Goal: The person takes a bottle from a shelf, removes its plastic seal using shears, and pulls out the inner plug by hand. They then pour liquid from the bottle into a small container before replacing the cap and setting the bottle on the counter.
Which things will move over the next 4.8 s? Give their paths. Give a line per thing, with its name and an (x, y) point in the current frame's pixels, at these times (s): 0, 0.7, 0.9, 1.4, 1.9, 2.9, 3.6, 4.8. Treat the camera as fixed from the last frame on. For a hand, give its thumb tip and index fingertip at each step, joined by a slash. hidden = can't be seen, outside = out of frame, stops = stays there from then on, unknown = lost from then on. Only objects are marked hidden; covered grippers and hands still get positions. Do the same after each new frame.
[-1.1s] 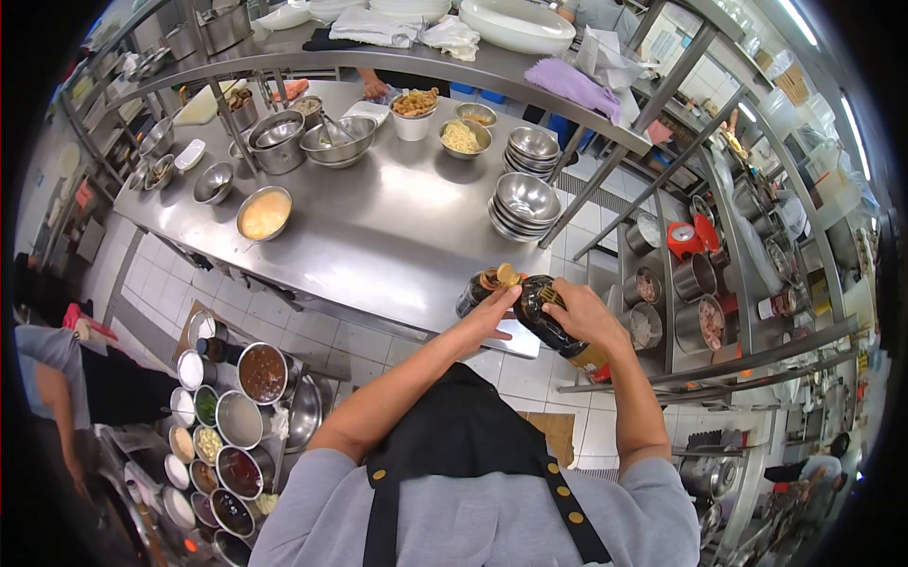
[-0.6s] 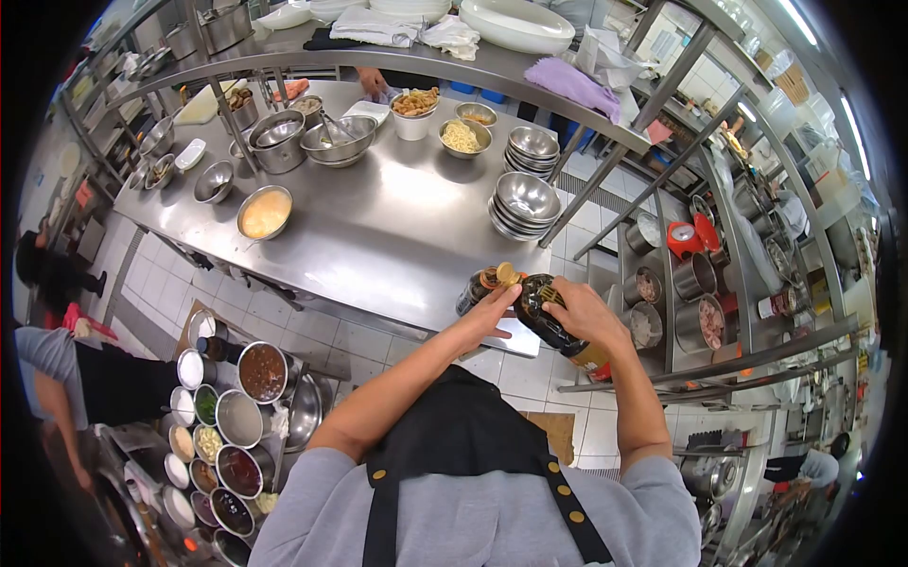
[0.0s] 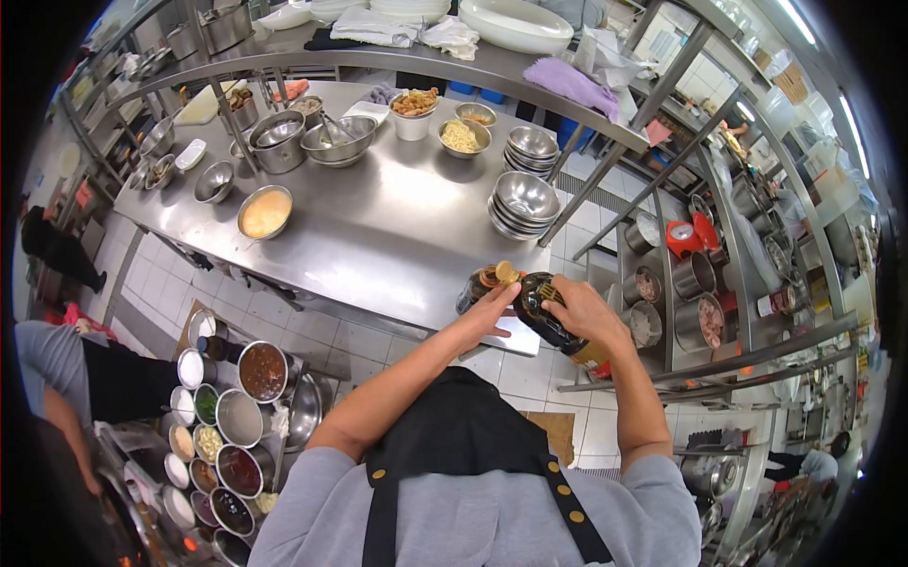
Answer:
large dark sauce bottle with gold cap: (552, 315) (551, 314) (552, 314) (553, 313) (552, 313) (549, 320) (546, 329) (393, 384)
left hand: (518, 280)/(519, 282) (517, 279)/(518, 280) (517, 280)/(519, 280) (518, 281)/(520, 278) (517, 279)/(519, 282) (519, 279)/(520, 283) (535, 283)/(541, 285) (395, 444)/(383, 438)

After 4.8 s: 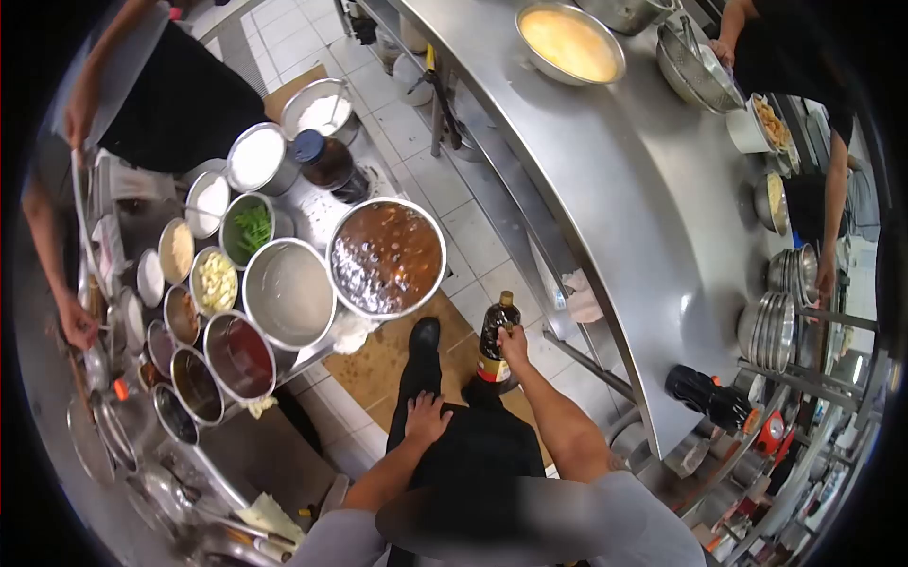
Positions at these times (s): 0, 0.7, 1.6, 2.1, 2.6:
large dark sauce bottle with gold cap: (498, 340) (502, 208) hidden hidden hidden
small orange bottle cap: (717, 380) (717, 380) (714, 383) (756, 410) (737, 394)
left hand: (451, 409)/(442, 390) (447, 392)/(437, 375) (706, 447)/(739, 385) (741, 439)/(751, 406) (741, 420)/(749, 395)
right hand: (498, 323)/(503, 325) (507, 211)/(512, 214) (722, 403)/(737, 396) (768, 447)/(783, 426) (749, 426)/(762, 410)

